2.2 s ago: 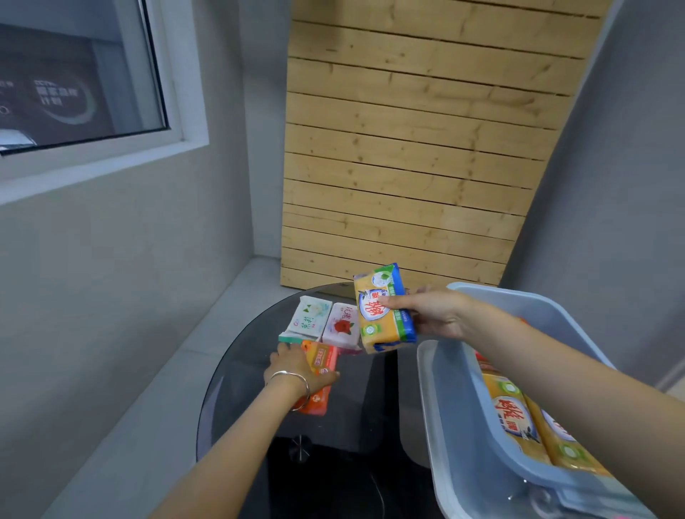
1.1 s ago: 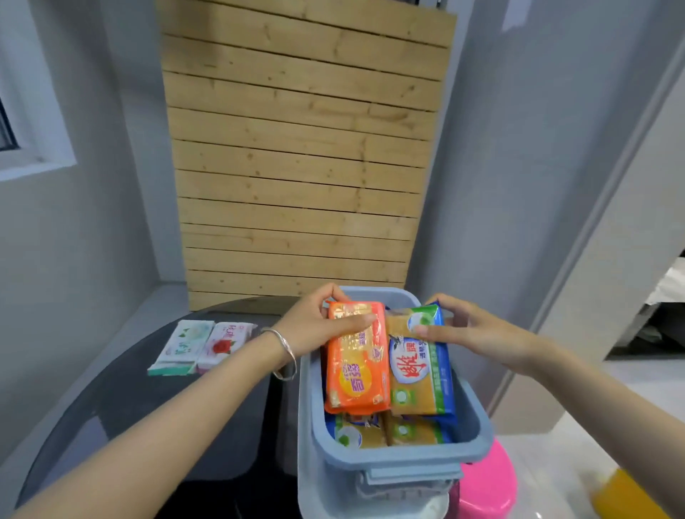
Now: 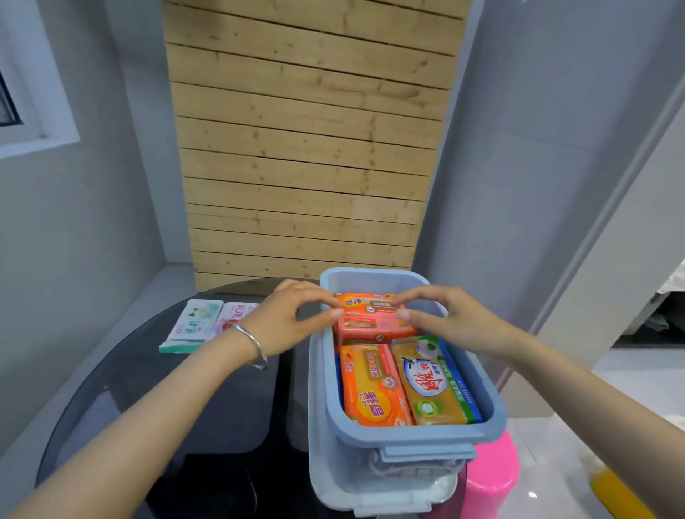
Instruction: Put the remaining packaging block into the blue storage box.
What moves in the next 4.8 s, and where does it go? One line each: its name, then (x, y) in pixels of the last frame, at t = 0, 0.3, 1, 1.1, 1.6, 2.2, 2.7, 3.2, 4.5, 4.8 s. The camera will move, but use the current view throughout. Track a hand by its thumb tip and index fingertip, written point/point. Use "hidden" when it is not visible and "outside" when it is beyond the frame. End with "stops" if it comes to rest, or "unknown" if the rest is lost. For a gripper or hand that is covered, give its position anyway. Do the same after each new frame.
orange soap pack: (374, 386) (374, 386) (374, 386) (374, 386) (374, 386) (374, 386) (374, 386) (374, 386) (372, 375) (278, 381)
yellow and blue soap pack: (433, 381) (433, 381) (433, 381) (433, 381) (433, 381) (433, 381) (433, 381) (433, 381) (436, 374) (357, 372)
white and green soap pack: (193, 325) (193, 325) (196, 324) (192, 328) (183, 335) (305, 253) (359, 310) (360, 310) (358, 287) (283, 280)
pink rose soap pack: (234, 319) (234, 319) (231, 325) (231, 328) (229, 325) (359, 251) (401, 302) (401, 309) (409, 285) (344, 277)
blue storage box: (398, 375) (398, 375) (398, 375) (398, 375) (398, 375) (398, 375) (398, 375) (398, 375) (397, 346) (318, 341)
left hand: (340, 312)/(346, 304) (224, 300)/(230, 297) (189, 326)/(187, 333) (188, 327)/(179, 335) (176, 327)/(175, 331) (297, 243)/(295, 246) (353, 286)/(345, 272) (361, 305)/(345, 263) (351, 280)/(346, 262) (285, 273)/(278, 246)
right hand: (398, 312)/(389, 306) (284, 259)/(282, 257) (217, 321)/(230, 326) (221, 323)/(232, 326) (211, 308)/(226, 323) (355, 234)/(354, 252) (411, 279)/(408, 296) (400, 302)/(398, 287) (433, 291)/(415, 267) (363, 283)/(350, 260)

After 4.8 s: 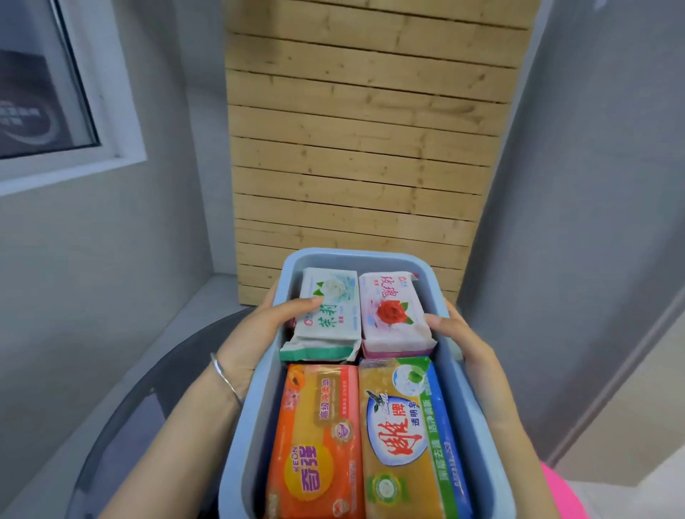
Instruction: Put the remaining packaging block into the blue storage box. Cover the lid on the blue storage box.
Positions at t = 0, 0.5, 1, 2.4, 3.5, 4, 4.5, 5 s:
orange soap pack: (316, 444) (188, 446) (200, 437) (203, 445) (203, 445) (203, 445) hidden hidden
yellow and blue soap pack: (410, 439) (282, 438) (291, 426) (276, 446) (276, 446) (276, 446) hidden hidden
white and green soap pack: (325, 314) (222, 336) (230, 338) (232, 340) (232, 340) hidden hidden hidden
pink rose soap pack: (393, 312) (287, 334) (293, 335) (291, 334) hidden hidden hidden hidden
blue storage box: (362, 391) (249, 402) (257, 415) (223, 492) (223, 492) (223, 492) (223, 492) (225, 510)
white lid with gray handle: (350, 455) (350, 455) (350, 455) (442, 474) (387, 278) (266, 325) (254, 376) (259, 382)
left hand: (328, 306)/(321, 272) (224, 330)/(229, 300) (230, 329)/(239, 318) (416, 435)/(365, 404) (311, 223)/(387, 220) (191, 299)/(207, 305) (180, 350)/(199, 337) (199, 364)/(214, 371)
right hand: (415, 322)/(402, 294) (297, 340)/(294, 317) (303, 343)/(303, 325) (484, 486)/(489, 442) (386, 260)/(380, 210) (336, 322)/(322, 308) (323, 371)/(319, 343) (329, 376)/(324, 352)

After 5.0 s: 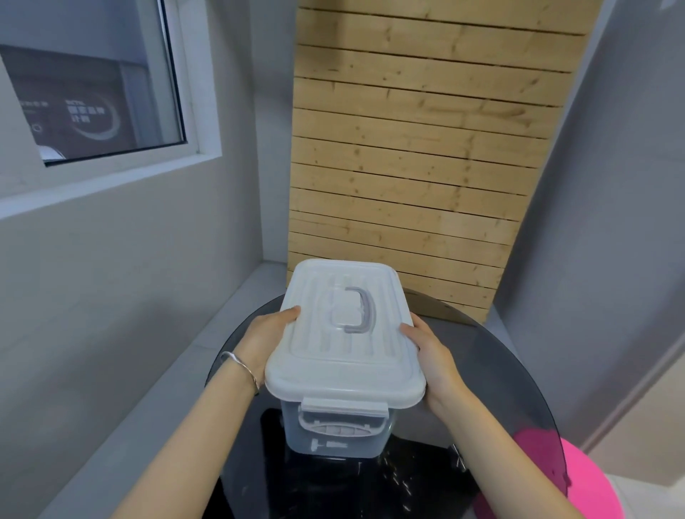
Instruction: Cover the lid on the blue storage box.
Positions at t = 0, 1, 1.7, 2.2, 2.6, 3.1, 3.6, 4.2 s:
blue storage box: (340, 396) (424, 336) (410, 335) (405, 342) (405, 342) (405, 342) (405, 341) (379, 318)
white lid with gray handle: (345, 329) (420, 292) (413, 294) (414, 298) (418, 301) (417, 300) (412, 297) (386, 275)
left hand: (301, 311)/(308, 319) (360, 275)/(346, 288) (352, 287)/(332, 295) (335, 286)/(330, 286) (334, 286)/(336, 281) (329, 284)/(332, 286) (397, 328)/(378, 282) (366, 295)/(354, 260)
right hand: (401, 327)/(395, 311) (495, 321)/(508, 306) (495, 311)/(486, 289) (379, 301)/(382, 264) (357, 331)/(362, 279) (357, 329)/(364, 278) (460, 341)/(464, 298) (415, 307)/(429, 277)

